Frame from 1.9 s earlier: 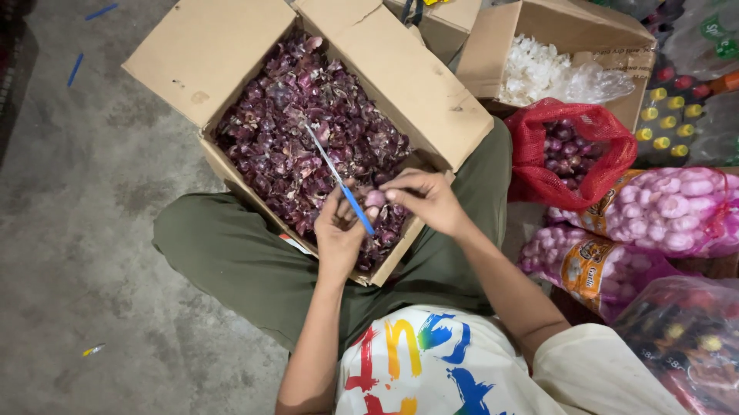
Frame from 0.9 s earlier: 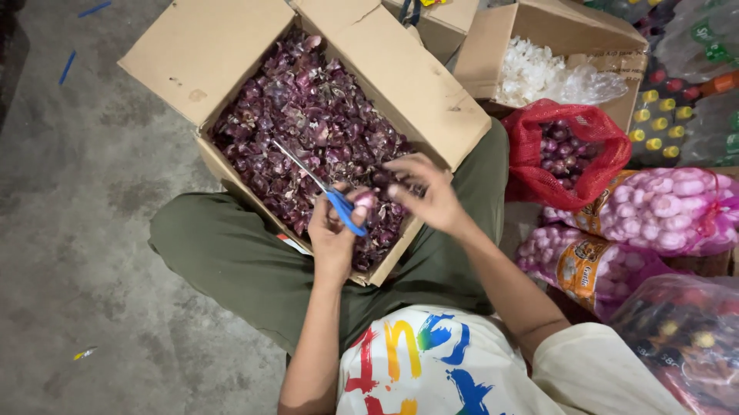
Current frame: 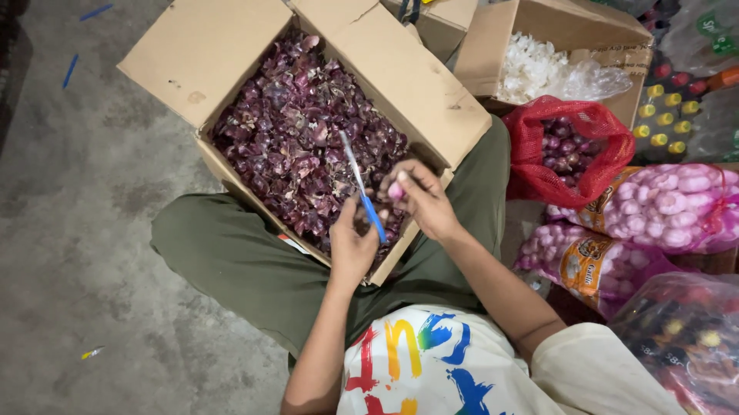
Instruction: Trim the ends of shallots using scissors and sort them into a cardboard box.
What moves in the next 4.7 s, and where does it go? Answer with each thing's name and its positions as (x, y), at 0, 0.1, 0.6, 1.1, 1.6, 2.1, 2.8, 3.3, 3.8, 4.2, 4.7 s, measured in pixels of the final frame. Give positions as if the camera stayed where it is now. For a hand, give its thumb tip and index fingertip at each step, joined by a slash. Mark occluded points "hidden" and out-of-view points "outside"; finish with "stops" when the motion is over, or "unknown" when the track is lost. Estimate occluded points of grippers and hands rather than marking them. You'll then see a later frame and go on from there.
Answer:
blue-handled scissors: (364, 194) (371, 198) (380, 205) (382, 207) (339, 199) (332, 199) (358, 207) (374, 204) stops
small purple shallot: hidden hidden hidden hidden hidden hidden (386, 141) (395, 153) (400, 167) (403, 176) (399, 184)
left hand: (387, 216)/(371, 193) (380, 222)/(368, 193) (375, 233)/(369, 195) (374, 236)/(375, 208) (355, 220)/(352, 200) (347, 215)/(344, 199) (368, 226)/(361, 214) (373, 226)/(363, 198) (371, 230)/(364, 194) (370, 230)/(365, 194) (369, 234)/(367, 199)
right hand: (402, 176)/(394, 178) (407, 171)/(396, 172) (397, 184)/(387, 182) (398, 186)/(391, 185) (570, 135)/(576, 129) (407, 177)/(408, 172) (401, 138)/(384, 129) (410, 157)/(395, 141) (412, 162)/(395, 158) (414, 176)/(396, 167) (410, 176)/(400, 179)

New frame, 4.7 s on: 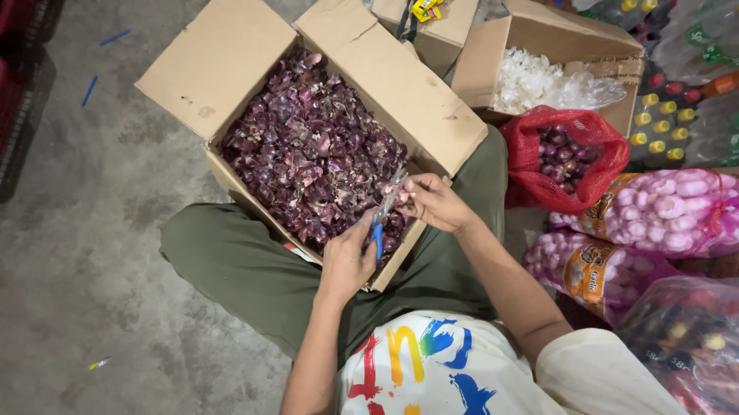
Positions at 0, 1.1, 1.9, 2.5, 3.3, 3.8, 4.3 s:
blue-handled scissors: (381, 214) (345, 197) (377, 212) (380, 209) (376, 210) (351, 194) (345, 194)
small purple shallot: (401, 194) (390, 185) (401, 182) (403, 194) (397, 191) (374, 205) (372, 216)
left hand: (371, 242)/(370, 208) (364, 213)/(344, 193) (369, 243)/(365, 202) (371, 239)/(369, 199) (368, 234)/(369, 203) (375, 218)/(359, 190) (370, 213)/(360, 192)
right hand: (411, 185)/(402, 188) (392, 195)/(388, 169) (414, 192)/(399, 168) (408, 196)/(395, 191) (401, 197)/(393, 175) (386, 205)/(380, 193) (385, 205)/(377, 200)

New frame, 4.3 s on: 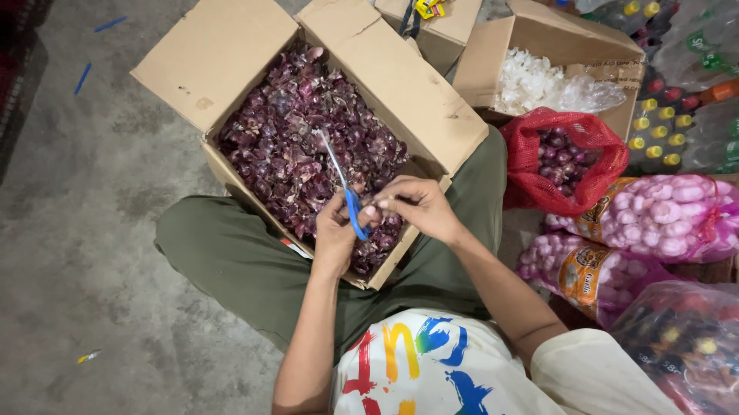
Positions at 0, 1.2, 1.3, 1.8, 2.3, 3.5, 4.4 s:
blue-handled scissors: (345, 189) (331, 195) (334, 195) (374, 214) (326, 212) (346, 213) (369, 199)
left hand: (370, 209)/(361, 187) (362, 210)/(342, 188) (361, 221)/(343, 194) (372, 243)/(366, 211) (347, 228)/(341, 209) (360, 231)/(346, 210) (369, 224)/(357, 188)
right hand: (385, 201)/(378, 196) (380, 208)/(374, 205) (383, 202)/(377, 199) (385, 201)/(381, 199) (525, 129)/(527, 129) (378, 186)/(372, 171) (393, 179)/(383, 164)

